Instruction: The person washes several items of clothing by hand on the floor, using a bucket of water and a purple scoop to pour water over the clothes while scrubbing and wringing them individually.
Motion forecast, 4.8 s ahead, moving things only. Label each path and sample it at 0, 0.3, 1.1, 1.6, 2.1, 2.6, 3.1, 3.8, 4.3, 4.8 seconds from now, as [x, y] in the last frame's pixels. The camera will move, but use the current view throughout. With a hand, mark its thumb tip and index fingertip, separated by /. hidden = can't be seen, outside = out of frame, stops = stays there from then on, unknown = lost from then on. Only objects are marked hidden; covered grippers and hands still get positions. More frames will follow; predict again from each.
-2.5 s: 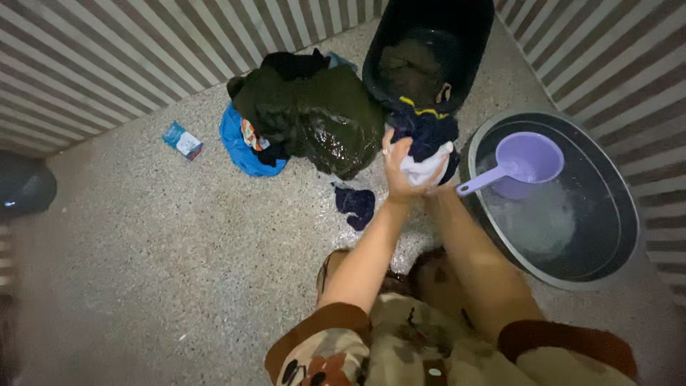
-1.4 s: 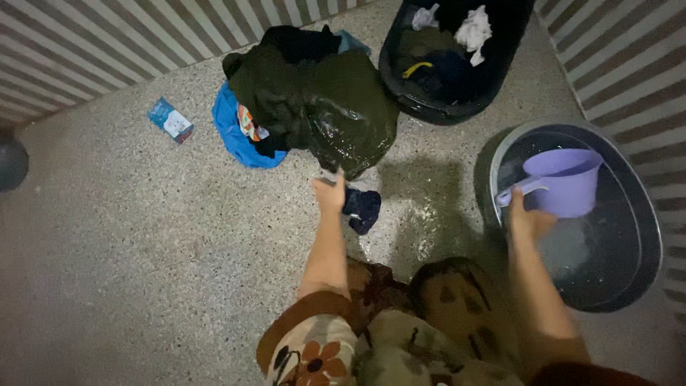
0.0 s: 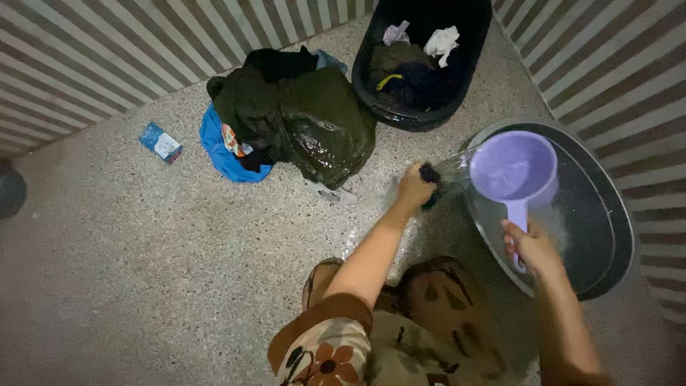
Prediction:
purple plastic scoop: [514, 172] [514, 194] [529, 215] [529, 215] [536, 215] [512, 196] [458, 164] [375, 161] [400, 142] [387, 97]
small dark navy cloth: [429, 182] [418, 194] [409, 141] hidden hidden hidden hidden hidden hidden hidden
olive green garment: [303, 118] [303, 118] [303, 118] [300, 119] [308, 157] [298, 184] [310, 173] [311, 187] [341, 185] [338, 174]
left hand: [432, 182]/[425, 165] [412, 177]/[418, 180] [405, 142]/[393, 128] [313, 153]/[289, 157] [372, 236]/[373, 230] [408, 270]/[380, 262] [345, 189]/[317, 155] [360, 220]/[338, 211] [402, 229]/[396, 216] [382, 180]/[373, 160]
right hand: [504, 223]/[505, 227] [496, 220]/[510, 220] [434, 109]/[426, 114] [492, 166]/[525, 158] [491, 206]/[505, 209] [497, 208]/[502, 211] [478, 213]/[481, 210] [401, 207]/[405, 189] [401, 194]/[413, 171] [393, 161]/[404, 140]

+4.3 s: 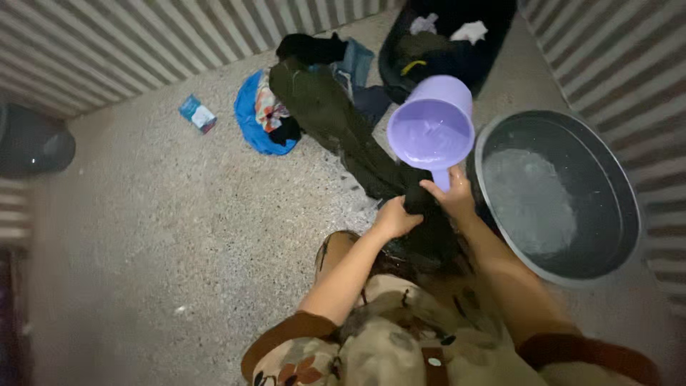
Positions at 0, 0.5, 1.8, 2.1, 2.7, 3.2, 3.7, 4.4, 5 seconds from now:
purple plastic scoop: [433, 125] [432, 80] [518, 141] [499, 146] [460, 147] [541, 142] [512, 171] [499, 151] [582, 187]
olive green garment: [370, 161] [367, 151] [373, 169] [406, 204] [399, 187] [386, 163] [403, 171] [394, 190] [418, 171]
left hand: [421, 215]/[416, 202] [408, 167]/[401, 146] [390, 193]/[370, 189] [409, 190]/[388, 187] [393, 160]/[373, 158] [369, 141]/[356, 135] [387, 149]/[375, 143] [415, 181]/[400, 168] [407, 170]/[403, 154]
right hand: [425, 180]/[439, 160] [421, 147]/[435, 129] [489, 185]/[487, 183] [464, 179]/[468, 173] [439, 180]/[455, 166] [500, 175]/[516, 167] [490, 188]/[488, 193] [477, 191]/[481, 163] [428, 174]/[436, 137]

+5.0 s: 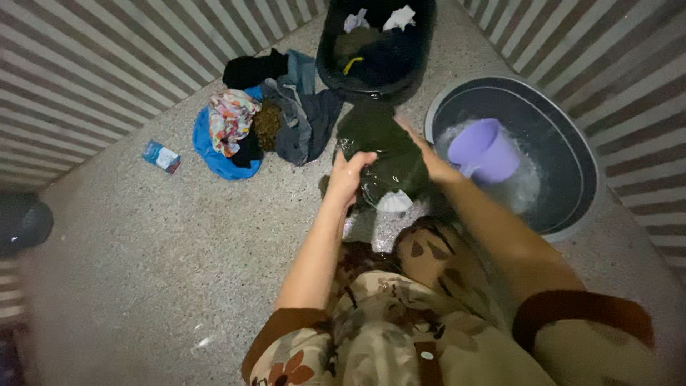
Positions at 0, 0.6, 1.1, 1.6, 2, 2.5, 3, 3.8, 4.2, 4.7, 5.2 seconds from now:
purple plastic scoop: [485, 151] [485, 151] [485, 151] [485, 151] [485, 151] [485, 151] [460, 130] [430, 124] [441, 129] [506, 126] [506, 126]
olive green garment: [381, 155] [370, 116] [395, 136] [385, 66] [371, 25] stops
slate grey garment: [304, 121] [304, 121] [304, 121] [304, 121] [304, 121] [310, 101] [320, 130] [377, 187] [372, 193] [384, 145] [361, 135]
left hand: [369, 157]/[364, 143] [341, 130]/[340, 118] [361, 134]/[373, 128] [338, 68]/[338, 77] [326, 125]/[315, 125] [329, 158]/[323, 147] [361, 205]/[348, 199] [402, 159]/[390, 143] [395, 174]/[381, 172] [381, 131]/[376, 119] [382, 157]/[334, 117]
right hand: [391, 157]/[391, 119] [382, 102]/[361, 102] [421, 138]/[406, 132] [437, 53]/[393, 57] [447, 86]/[454, 84] [487, 167]/[496, 183] [482, 188]/[488, 200] [455, 179]/[462, 165] [449, 182]/[466, 179] [386, 189]/[396, 150] [368, 118]/[365, 99]

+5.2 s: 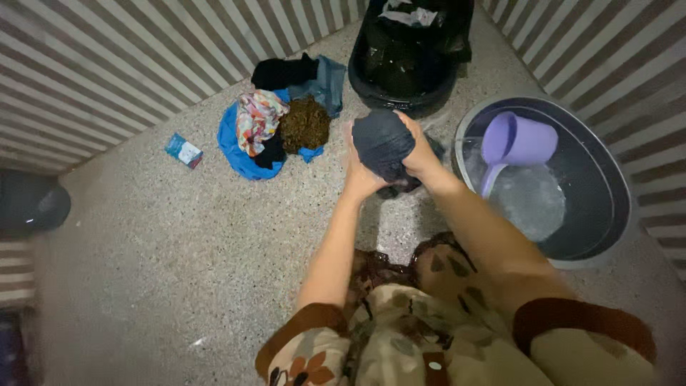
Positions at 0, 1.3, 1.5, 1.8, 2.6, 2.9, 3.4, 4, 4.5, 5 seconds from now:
purple plastic scoop: [519, 140] [519, 140] [519, 140] [519, 140] [519, 140] [547, 160] [517, 157] [448, 153] [460, 141] [541, 170]
slate grey garment: [386, 146] [419, 102] [427, 40] [423, 33] stops
colorful floral cloth: [259, 119] [259, 119] [259, 119] [259, 119] [264, 100] [271, 118] [372, 197] [404, 208] [405, 199] [430, 165]
left hand: [400, 166]/[356, 123] [417, 119]/[380, 109] [403, 74]/[365, 63] [371, 134]/[352, 130] [271, 120]/[229, 101] [282, 141]/[266, 138] [363, 171]/[351, 161] [406, 187]/[393, 164] [404, 196]/[390, 178] [437, 188]/[419, 143]
right hand: [389, 127]/[387, 108] [430, 109]/[405, 104] [478, 52]/[437, 57] [467, 89]/[468, 90] [502, 187]/[507, 197] [526, 205]/[538, 212] [514, 189]/[521, 200] [463, 207]/[471, 190] [471, 203]/[482, 174] [394, 214]/[407, 172]

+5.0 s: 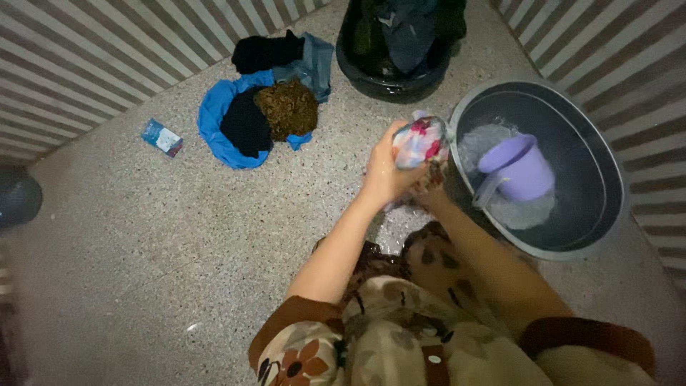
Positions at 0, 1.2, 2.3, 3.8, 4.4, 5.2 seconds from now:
purple plastic scoop: [518, 168] [518, 168] [518, 168] [427, 144] [359, 114] [482, 157]
colorful floral cloth: [420, 144] [390, 107] [399, 40] stops
brown leopard-print cloth: [287, 109] [287, 109] [299, 89] [346, 184] [347, 170] [384, 162]
left hand: [427, 167]/[409, 122] [375, 119]/[372, 113] [315, 126]/[301, 97] [362, 188]/[350, 172] [352, 166]/[337, 148] [376, 162]/[362, 143]
right hand: [385, 195]/[399, 154] [421, 120]/[403, 111] [455, 143]/[491, 131] [438, 190]/[445, 177] [389, 170]/[387, 144] [474, 184]/[481, 181]

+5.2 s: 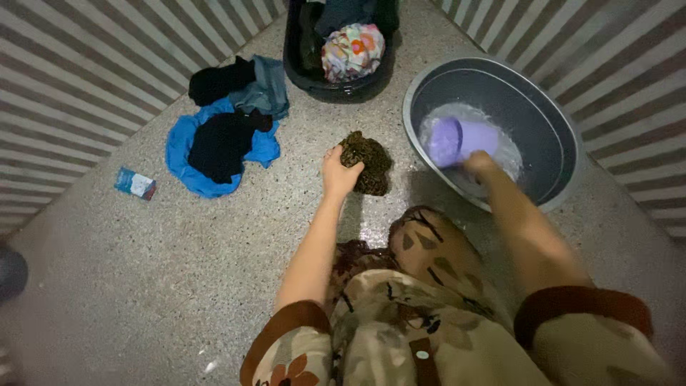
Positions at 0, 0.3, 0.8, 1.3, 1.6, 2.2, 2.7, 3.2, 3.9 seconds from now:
purple plastic scoop: [462, 142] [434, 116] [459, 118] stops
brown leopard-print cloth: [366, 163] [368, 164] [365, 172] [389, 159] [390, 155] [383, 141] [372, 114] [321, 25] [321, 25]
blue and black clothes bundle: [227, 135] [227, 135] [227, 135] [227, 135] [227, 135] [227, 135] [227, 135] [227, 135] [225, 107]
left hand: [360, 165]/[344, 149] [364, 162]/[343, 145] [354, 173]/[340, 157] [409, 187]/[366, 139] [407, 167]/[369, 139] [396, 159]/[360, 139] [385, 136]/[344, 114] [330, 101]/[299, 91] [249, 148]/[200, 123]
right hand: [460, 169]/[467, 165] [437, 162]/[441, 151] [453, 160]/[461, 149] [406, 141]/[385, 134] [410, 131]/[392, 124] [416, 134]/[384, 133] [394, 111]/[374, 105] [405, 132]/[417, 121] [279, 121]/[270, 81]

